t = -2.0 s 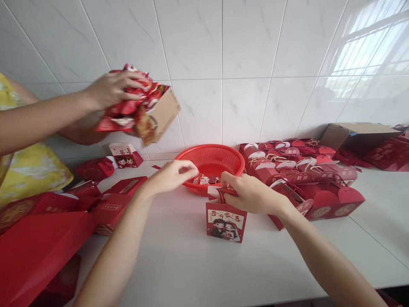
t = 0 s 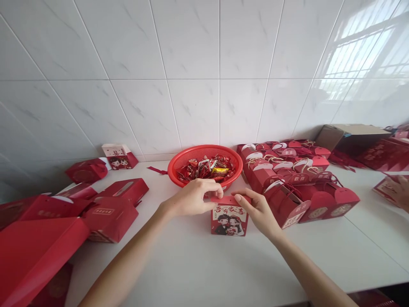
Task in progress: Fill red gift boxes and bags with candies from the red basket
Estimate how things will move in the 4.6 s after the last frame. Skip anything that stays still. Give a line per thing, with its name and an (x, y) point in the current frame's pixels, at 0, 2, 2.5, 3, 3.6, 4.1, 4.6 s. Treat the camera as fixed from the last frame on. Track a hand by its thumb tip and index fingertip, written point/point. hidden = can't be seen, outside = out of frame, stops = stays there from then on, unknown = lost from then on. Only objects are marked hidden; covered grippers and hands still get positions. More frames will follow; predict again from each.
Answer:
red gift box with cartoon couple: (229, 217) (339, 172) stops
red gift bag with window: (127, 191) (127, 191) hidden hidden hidden (198, 202) (207, 213)
left hand: (217, 203)/(219, 203) (177, 175)/(176, 163) unknown
right hand: (234, 195)/(230, 198) (250, 176)/(245, 172) (197, 214)/(192, 216) (198, 214)/(193, 216) (201, 208)/(195, 211) (223, 168)/(215, 177) (217, 176)/(218, 187)

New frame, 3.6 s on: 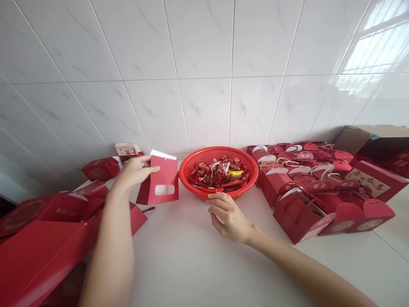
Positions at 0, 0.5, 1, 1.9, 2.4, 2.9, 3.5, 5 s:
red gift bag with window: hidden (213, 211) (219, 222) stops
handful of wrapped candies: hidden hidden hidden (220, 169) (218, 163) (237, 158) (237, 163) (236, 159)
right hand: (212, 214)/(205, 216) (238, 174)/(228, 183) (230, 181)/(230, 192) (227, 159)/(227, 157) (218, 164)/(221, 162) (236, 157)/(239, 160) (236, 155)/(236, 158) (237, 155)/(241, 158)

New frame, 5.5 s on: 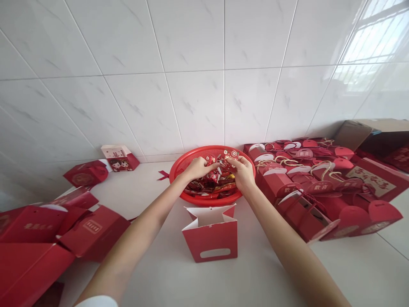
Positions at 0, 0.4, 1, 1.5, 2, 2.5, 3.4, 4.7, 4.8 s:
handful of wrapped candies: (231, 159) (240, 159) (232, 161) (227, 165) (227, 161) (234, 163) (234, 162) (231, 163) (231, 163)
left hand: (221, 166)/(202, 169) (231, 183)/(232, 179) (216, 166)/(218, 157) (223, 176)/(224, 163) (224, 164)/(219, 172) (222, 185)/(225, 186) unknown
right hand: (227, 159)/(233, 159) (239, 156)/(245, 160) (232, 158)/(235, 159) (227, 158)/(231, 159) (226, 158)/(229, 157) (236, 156)/(239, 158) (236, 158)/(234, 157) (230, 158)/(234, 159) (230, 159)/(233, 159)

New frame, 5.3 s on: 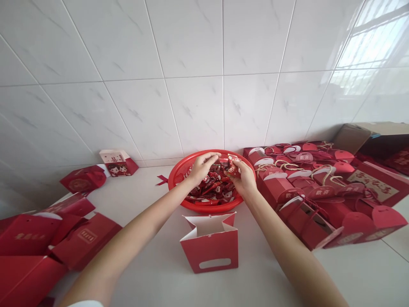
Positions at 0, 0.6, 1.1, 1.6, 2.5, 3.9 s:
red gift bag with window: (211, 245) (211, 245) (211, 245) (217, 244) (218, 240) (219, 245)
handful of wrapped candies: (231, 167) (237, 165) (219, 168) (216, 202) (213, 196) (220, 223)
left hand: (222, 158)/(223, 157) (226, 165)/(226, 163) (209, 177)/(205, 175) (201, 229)/(215, 216) (201, 240)/(211, 208) (202, 244)/(216, 209)
right hand: (232, 159)/(235, 161) (240, 155)/(242, 156) (222, 163)/(220, 159) (208, 201)/(210, 205) (207, 198)/(204, 201) (214, 228)/(210, 240)

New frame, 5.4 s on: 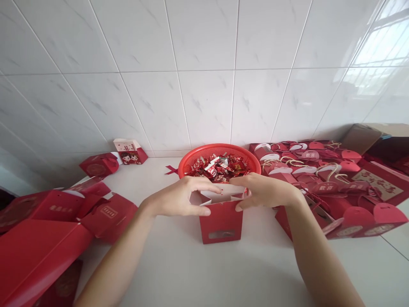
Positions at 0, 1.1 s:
red gift bag with window: (221, 217) (216, 198)
left hand: (212, 213)/(223, 196) (208, 170)/(203, 168)
right hand: (236, 211)/(231, 198) (229, 161)/(226, 168)

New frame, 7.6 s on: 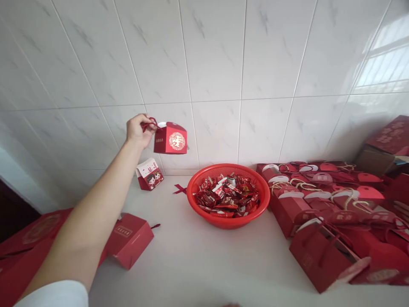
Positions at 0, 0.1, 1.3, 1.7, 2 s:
small red box with cord handles and gold emblem: (171, 138) (184, 141) (235, 261) (232, 261) (230, 268)
left hand: (151, 121)/(146, 119) (160, 121)/(155, 117) (242, 242)/(229, 231) (220, 229)/(221, 233) (219, 231)/(224, 240)

